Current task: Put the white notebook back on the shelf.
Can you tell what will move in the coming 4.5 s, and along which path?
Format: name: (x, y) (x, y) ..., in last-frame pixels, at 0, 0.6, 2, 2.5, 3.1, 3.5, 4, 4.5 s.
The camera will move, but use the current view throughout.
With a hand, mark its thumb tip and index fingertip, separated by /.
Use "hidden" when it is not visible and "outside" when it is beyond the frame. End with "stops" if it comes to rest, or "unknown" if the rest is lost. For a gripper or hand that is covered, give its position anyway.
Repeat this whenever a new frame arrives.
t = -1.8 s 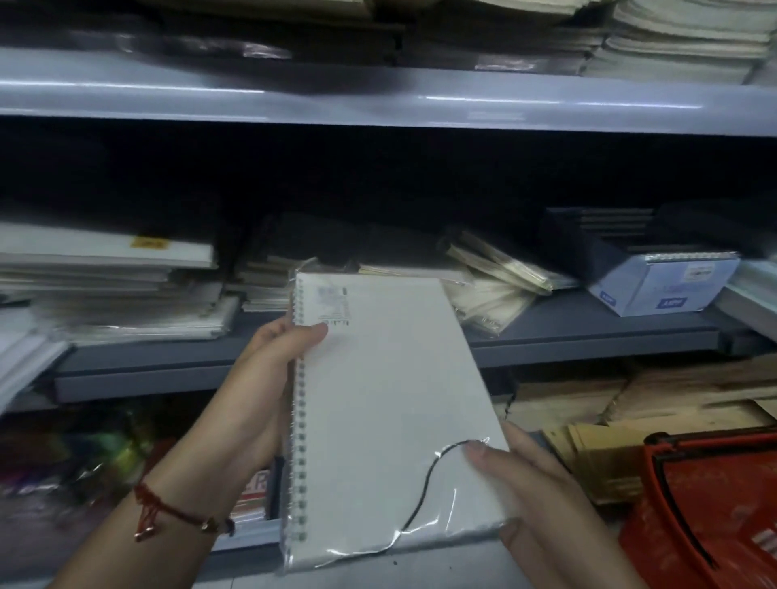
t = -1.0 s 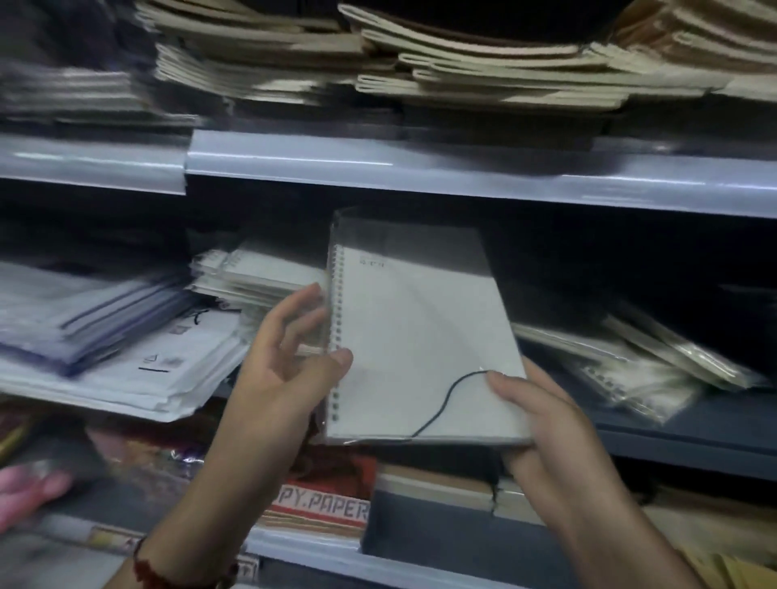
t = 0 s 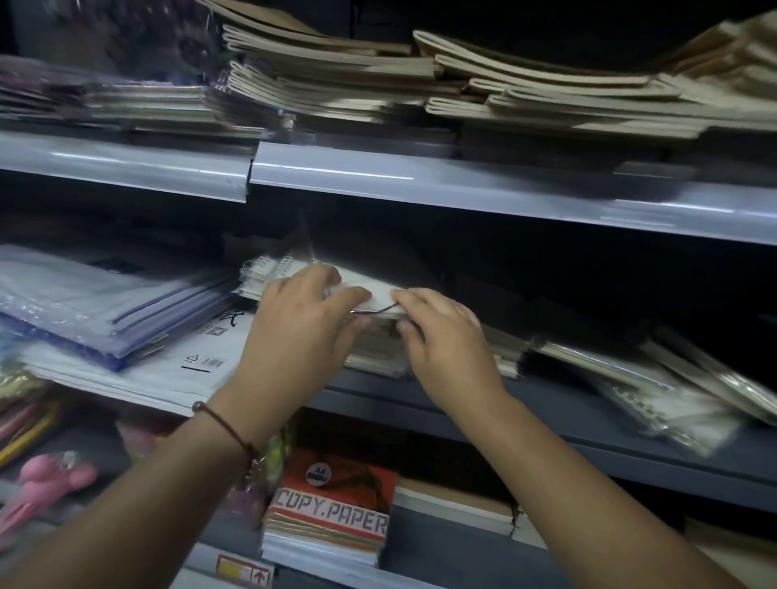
right hand: (403, 319)/(393, 289) (396, 335)/(399, 282) unknown

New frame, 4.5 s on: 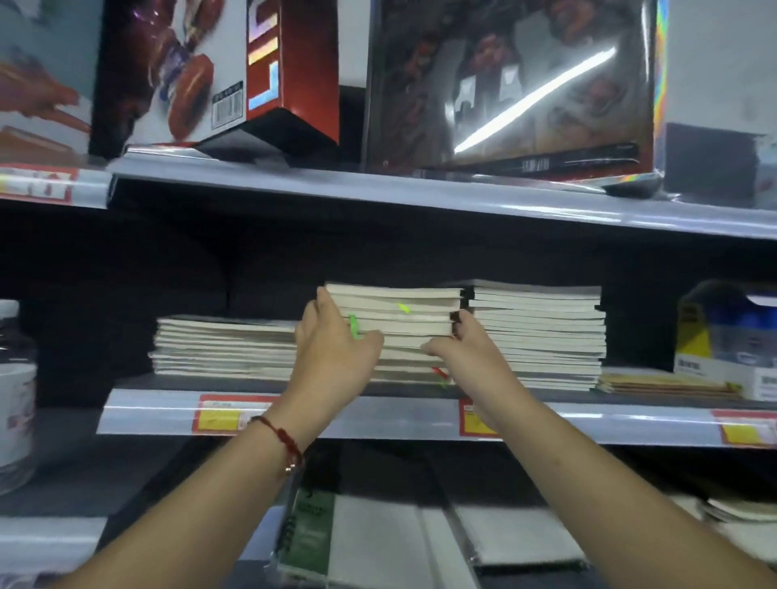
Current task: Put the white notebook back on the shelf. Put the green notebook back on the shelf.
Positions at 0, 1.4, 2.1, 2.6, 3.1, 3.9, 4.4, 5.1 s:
stack of green and white notebooks: (370, 522) (370, 522) (370, 522) (370, 522) (386, 518) (374, 508) (361, 501) (364, 503)
left hand: (376, 326)/(320, 284) (381, 365)/(398, 319) (374, 377)/(393, 338) (305, 561)/(289, 475) (372, 570)/(321, 500) (350, 560)/(321, 491) (336, 562)/(316, 476) (327, 547)/(311, 478)
right hand: (422, 340)/(440, 306) (397, 382)/(409, 319) (408, 384)/(425, 334) (412, 571)/(424, 517) (428, 568)/(452, 528) (415, 543)/(434, 515) (400, 533)/(410, 499) (405, 546)/(408, 503)

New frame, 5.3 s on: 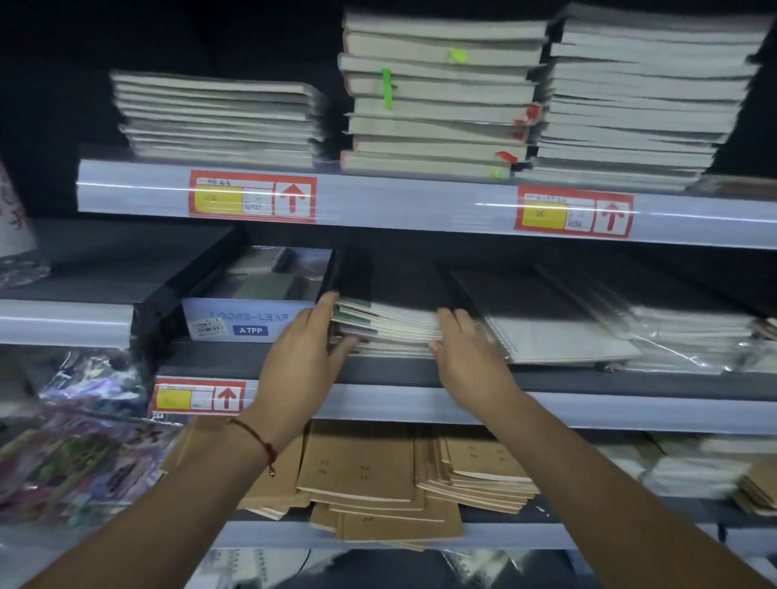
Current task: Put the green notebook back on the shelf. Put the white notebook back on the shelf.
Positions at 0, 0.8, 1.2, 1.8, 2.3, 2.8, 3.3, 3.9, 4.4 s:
stack of green and white notebooks: (388, 311) (393, 315) (387, 313) (373, 316) stops
stack of white spiral notebooks: (546, 321) (546, 321) (546, 321) (528, 322) (539, 322) (529, 323) (521, 324) (512, 326) (512, 326)
left hand: (357, 338)/(334, 290) (359, 321)/(331, 288) (357, 317)/(329, 295) (507, 373)/(497, 332) (527, 349)/(515, 335) (511, 339)/(493, 326) (505, 348)/(485, 352) (643, 342)/(607, 303) (676, 309)/(607, 299)
right hand: (435, 339)/(440, 307) (451, 304)/(456, 302) (430, 325)/(448, 309) (551, 347)/(551, 321) (605, 377)/(614, 340) (575, 379)/(580, 333) (572, 372)/(580, 341) (761, 357)/(754, 344) (757, 355)/(760, 326)

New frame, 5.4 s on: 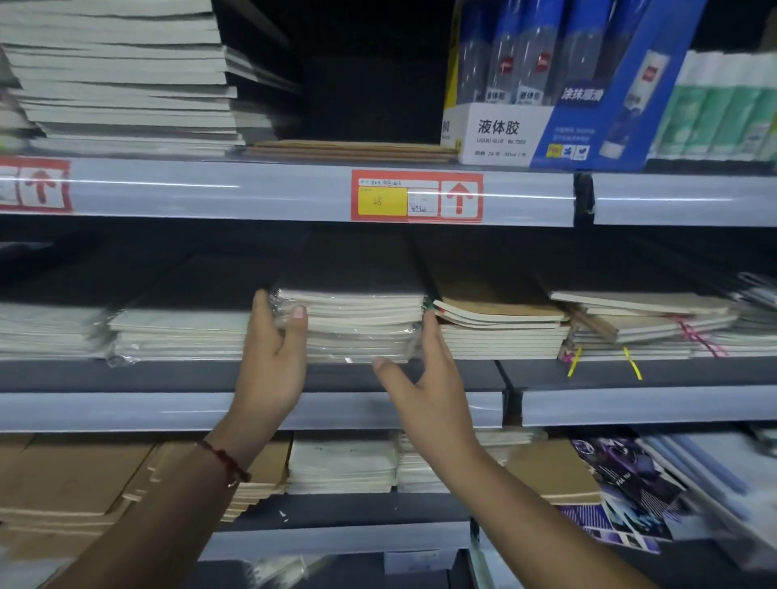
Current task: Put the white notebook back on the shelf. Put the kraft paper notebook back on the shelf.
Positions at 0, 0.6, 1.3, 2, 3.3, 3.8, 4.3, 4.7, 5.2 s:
left hand: (298, 305)/(269, 284) (297, 301)/(260, 284) (452, 365)/(445, 304) (487, 329)/(450, 289) (598, 333)/(560, 285) (656, 345)/(576, 293) (629, 327)/(586, 256) (599, 315)/(568, 282) (607, 325)/(600, 283)
right hand: (375, 357)/(428, 303) (369, 342)/(418, 298) (518, 351)/(535, 331) (544, 347)/(570, 303) (648, 353)/(622, 329) (702, 322)/(726, 292) (715, 341)/(723, 296) (700, 328)/(732, 286) (647, 361)/(651, 298)

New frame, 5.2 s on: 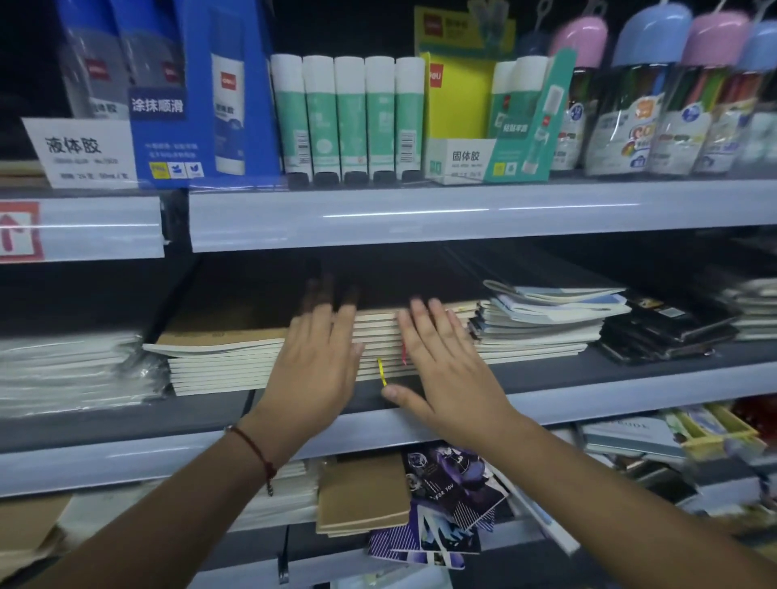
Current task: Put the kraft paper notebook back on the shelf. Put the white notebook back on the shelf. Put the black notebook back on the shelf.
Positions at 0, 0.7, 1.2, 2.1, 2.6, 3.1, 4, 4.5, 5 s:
stack of white and blue notebooks: (546, 313) (546, 313) (549, 312) (536, 310) (533, 313) (522, 311) (505, 316) stops
stack of black notebooks: (668, 323) (668, 323) (668, 323) (668, 323) (668, 323) (668, 323) (668, 323) (656, 319) (633, 314)
left hand: (355, 343)/(351, 299) (398, 377)/(394, 332) (568, 321)/(488, 304) (530, 280)/(487, 318) (517, 292)/(482, 315) (494, 321)/(491, 309) (693, 370)/(650, 319) (671, 335)/(630, 306) (639, 338)/(610, 297)
right hand: (383, 380)/(404, 311) (429, 360)/(429, 322) (639, 294)/(634, 279) (586, 291)/(610, 308) (585, 290)/(606, 310) (558, 314)/(588, 312) (710, 363)/(697, 328) (741, 336)/(717, 302) (692, 340)/(682, 299)

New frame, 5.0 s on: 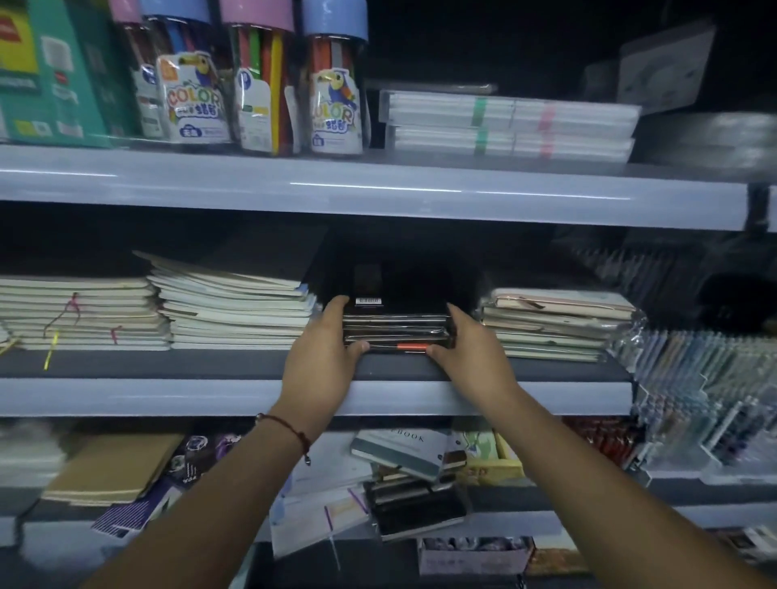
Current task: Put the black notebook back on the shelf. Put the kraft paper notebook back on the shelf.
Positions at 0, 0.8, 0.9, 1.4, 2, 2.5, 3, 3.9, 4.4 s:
stack of wrapped beige notebooks: (556, 321) (556, 321) (556, 321) (556, 321) (549, 317) (540, 313) stops
grey and white hardcover notebook: (403, 449) (403, 449) (403, 449) (403, 449) (403, 449) (403, 449) (403, 449) (394, 418) (403, 424)
pale lavender notebooks with ribbons: (325, 488) (325, 488) (325, 488) (325, 488) (325, 488) (325, 488) (325, 488) (315, 491) (300, 537)
left hand: (366, 339)/(344, 293) (362, 326)/(329, 292) (365, 328)/(330, 290) (503, 340)/(481, 290) (517, 300)/(494, 292) (524, 319)/(499, 301) (381, 510)/(376, 464) (364, 533)/(353, 469) (404, 554)/(385, 485)
right hand: (429, 349)/(441, 304) (426, 321)/(446, 303) (424, 320)/(445, 301) (565, 344)/(558, 325) (610, 295)/(600, 304) (601, 293)/(586, 302) (501, 494)/(503, 448) (414, 472)/(407, 438) (435, 471)/(420, 448)

